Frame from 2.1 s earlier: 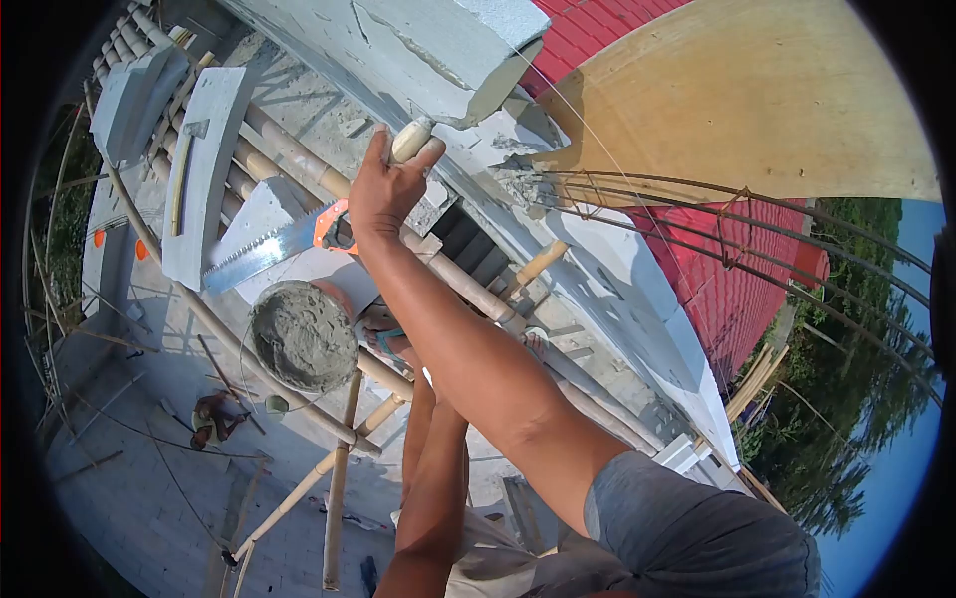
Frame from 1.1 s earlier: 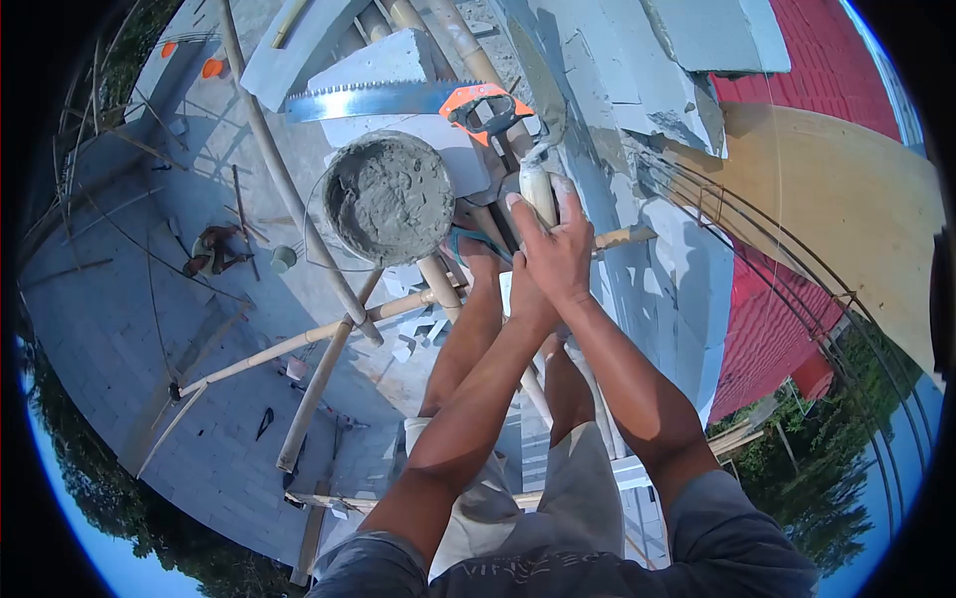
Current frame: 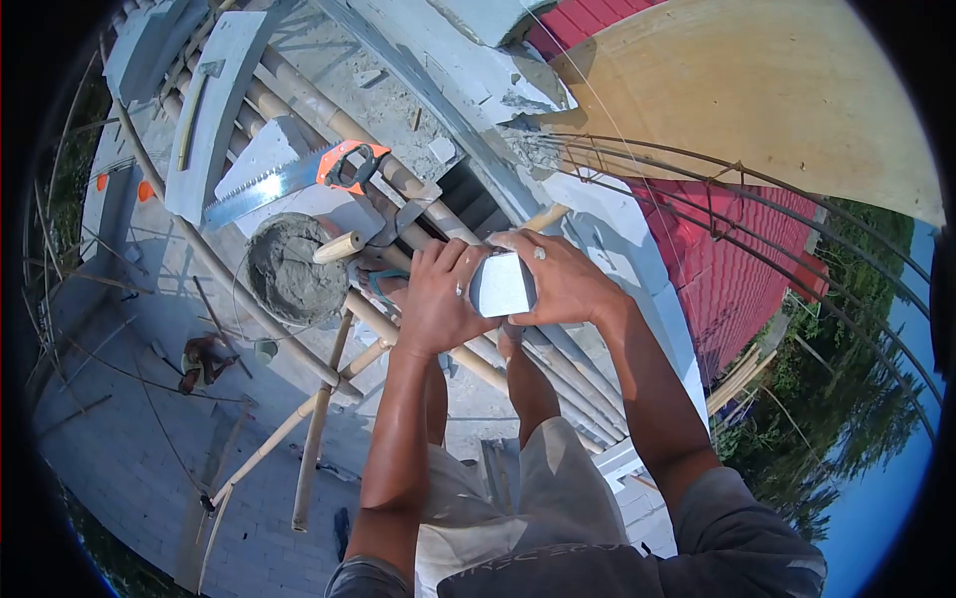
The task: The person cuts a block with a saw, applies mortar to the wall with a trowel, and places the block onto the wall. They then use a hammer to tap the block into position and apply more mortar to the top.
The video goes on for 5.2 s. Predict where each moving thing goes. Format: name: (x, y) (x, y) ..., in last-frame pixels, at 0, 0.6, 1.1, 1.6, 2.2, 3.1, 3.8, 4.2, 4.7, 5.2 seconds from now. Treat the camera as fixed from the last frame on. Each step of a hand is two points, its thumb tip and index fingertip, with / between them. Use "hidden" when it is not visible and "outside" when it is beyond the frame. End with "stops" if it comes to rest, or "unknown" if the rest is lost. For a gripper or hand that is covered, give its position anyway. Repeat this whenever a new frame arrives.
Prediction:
small cut white block: (503, 284) (503, 294) (719, 36) (605, 47) (566, 63) (558, 65) (554, 63) stops
left hand: (492, 310)/(483, 247) (521, 368)/(583, 264) (409, 411)/(371, 374) (462, 430)/(436, 403) (467, 425)/(442, 399) (477, 418)/(448, 392) stops
right hand: (520, 315)/(495, 234) (535, 370)/(560, 272) (824, 155)/(872, 76) (622, 67)/(664, 26) (572, 81)/(615, 41) (557, 69)/(604, 18) stops

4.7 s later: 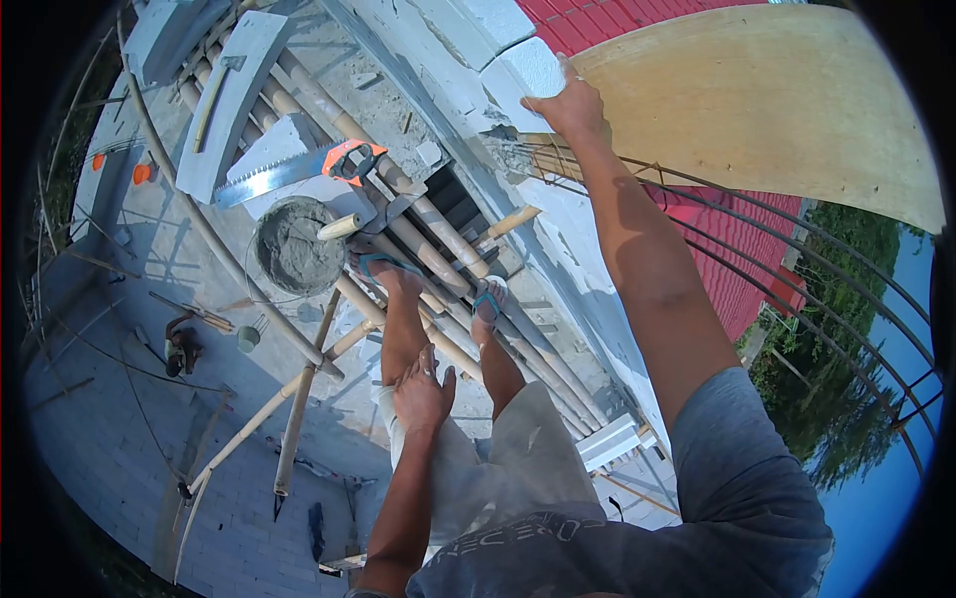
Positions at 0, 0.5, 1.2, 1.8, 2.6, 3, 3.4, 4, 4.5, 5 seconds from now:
left hand: (449, 367)/(430, 343) (447, 369)/(427, 348) (448, 368)/(428, 347) (447, 368)/(426, 345) (448, 369)/(430, 346) (449, 367)/(429, 343) (446, 368)/(426, 343) (425, 375)/(404, 354) (337, 275)/(330, 266) (216, 193)/(205, 196)
right hand: (527, 101)/(565, 55) (527, 97)/(566, 52) (526, 98)/(568, 55) (554, 121)/(597, 86) (519, 98)/(537, 64) (514, 99)/(534, 65) (512, 108)/(538, 68) (498, 308)/(503, 275) (504, 298)/(510, 281) (351, 162)/(359, 142)

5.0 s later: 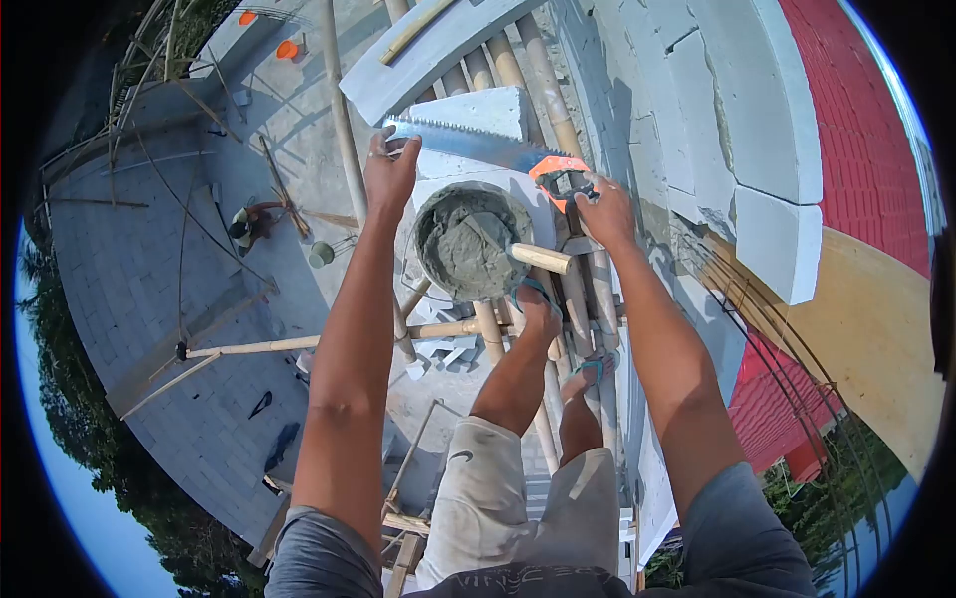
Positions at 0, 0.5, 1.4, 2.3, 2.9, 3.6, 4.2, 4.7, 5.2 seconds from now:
wooden-handled hatchet hammer: (420, 27) (420, 27) (450, 13) (747, 320) (797, 292) (781, 282) (775, 280) (738, 357) (651, 422)
left hand: (416, 133)/(395, 124) (407, 83)/(382, 67) (446, 39)/(427, 52) (677, 364)/(678, 342) (798, 235)/(755, 225) (801, 234)/(778, 234) (808, 238)/(782, 234) (801, 233)/(768, 224) (821, 278)/(795, 253)
right hand: (580, 192)/(594, 173) (499, 148)/(513, 120) (511, 128)/(525, 112) (740, 380)/(744, 360) (782, 347)/(780, 343) (775, 331)/(774, 334) (765, 330)/(763, 333) (728, 393)/(732, 386) (645, 446)/(652, 438)

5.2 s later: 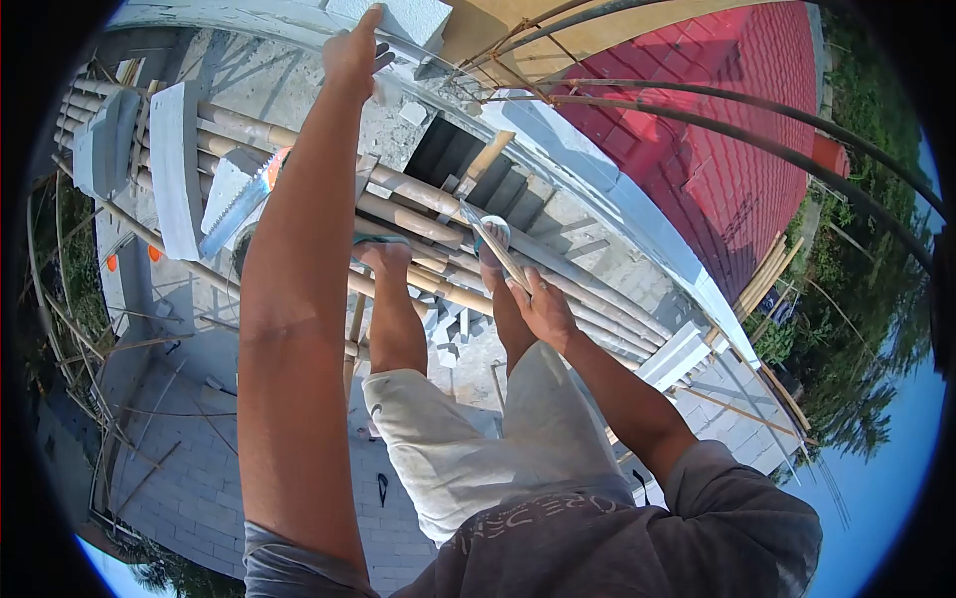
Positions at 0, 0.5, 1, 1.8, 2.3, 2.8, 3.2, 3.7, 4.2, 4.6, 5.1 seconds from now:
wooden-handled hatchet hammer: (500, 256) (491, 258) (510, 271) (412, 307) (375, 361) (370, 400) (364, 386) (363, 377) (371, 369) (419, 195) (443, 100)
left hand: outside/(381, 13) (359, 115)/(345, 121) (433, 292)/(432, 289) (421, 304)/(429, 298) (364, 342)/(371, 340) (364, 384)/(376, 386) (358, 373)/(368, 374) (354, 361)/(368, 363) (368, 350)/(370, 351) (442, 209)/(441, 215) outside/(338, 37)
right hand: (512, 282)/(524, 268) (506, 294)/(519, 278) (524, 315)/(536, 287) (430, 354)/(435, 313) (302, 242)/(305, 191) (285, 265)/(283, 242) (287, 263)/(281, 248) (306, 256)/(315, 236) (416, 286)/(427, 267) (459, 261)/(454, 222) (451, 177)/(473, 128)

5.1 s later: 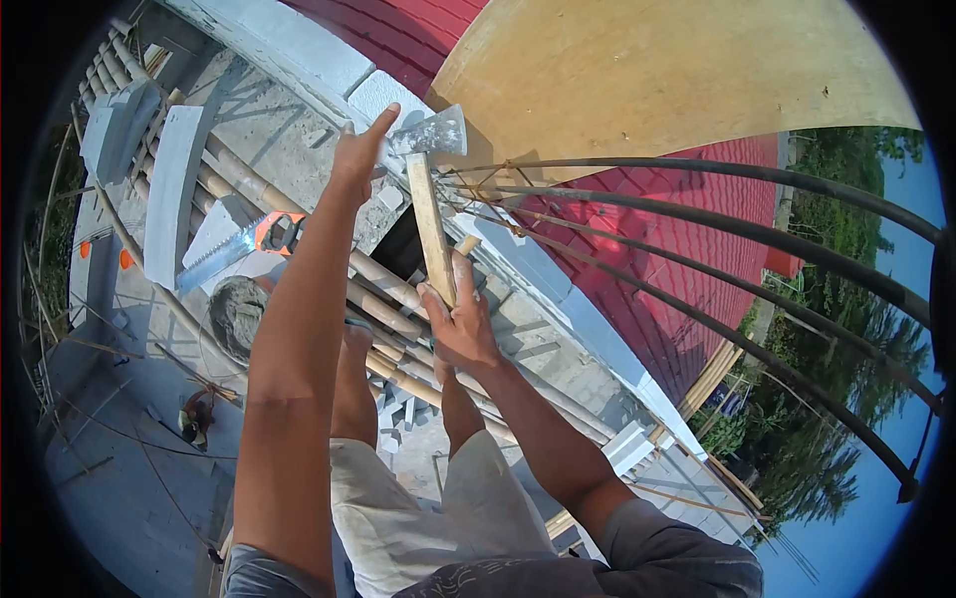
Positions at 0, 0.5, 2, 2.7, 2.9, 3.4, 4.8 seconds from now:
wooden-handled mortar trowel: (264, 324) (264, 324) (264, 324) (264, 324) (264, 324) (264, 324) (331, 321)
wooden-handled hatchet hammer: (430, 217) (449, 186) (451, 212) (445, 316) (395, 332) (301, 403) (305, 442)
left hand: (399, 107)/(350, 125) (401, 99)/(386, 108) (403, 103)/(376, 112) (363, 332)/(358, 325) (397, 358)/(397, 334) (294, 385)/(290, 379) (303, 422)/(299, 418)
right hand: (426, 285)/(450, 245) (450, 257)/(474, 207) (457, 268)/(473, 231) (460, 356)/(465, 326) (425, 361)/(421, 335) (294, 329)/(299, 305) (357, 345)/(355, 316)

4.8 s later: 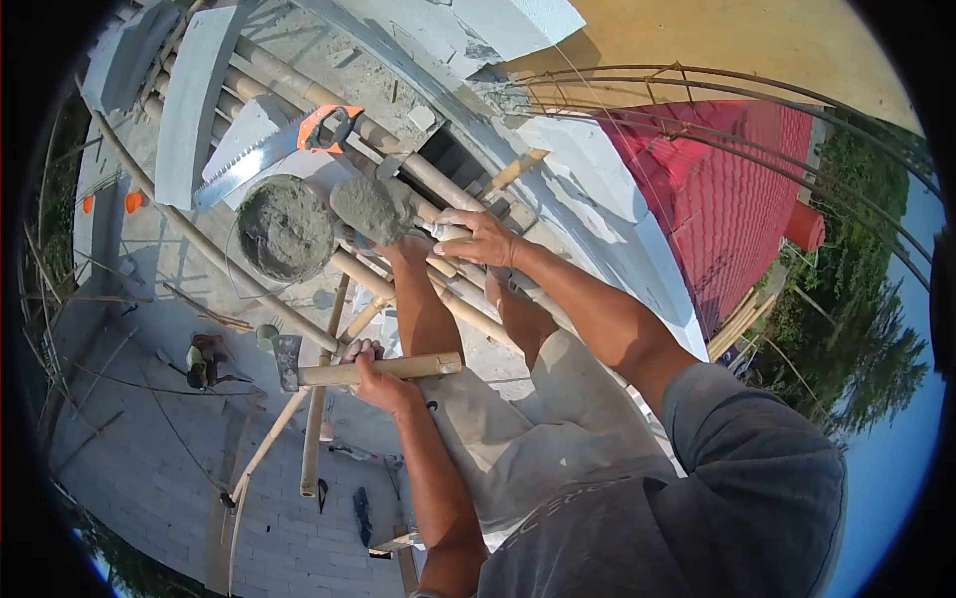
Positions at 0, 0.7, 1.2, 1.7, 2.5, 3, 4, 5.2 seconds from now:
wooden-handled mortar trowel: (406, 221) (619, 182) (650, 237) (630, 204) (454, 239) (293, 246) (612, 233) (671, 270)
wooden-handled hatchet hammer: (367, 369) (372, 355) (378, 352) (376, 351) (379, 359) (372, 371) (371, 349) (372, 345)
left hand: (365, 345)/(359, 340) (376, 331)/(370, 324) (380, 328)/(375, 320) (377, 327)/(374, 317) (377, 338)/(371, 337) (364, 352)/(360, 349) (370, 324)/(368, 315) (372, 319)/(365, 309)
right hand: (441, 248)/(436, 216) (618, 207)/(630, 193) (640, 250)/(652, 241) (624, 232)/(637, 211) (472, 272)/(474, 241) (297, 257)/(309, 253) (614, 261)/(620, 247) (665, 280)/(676, 279)

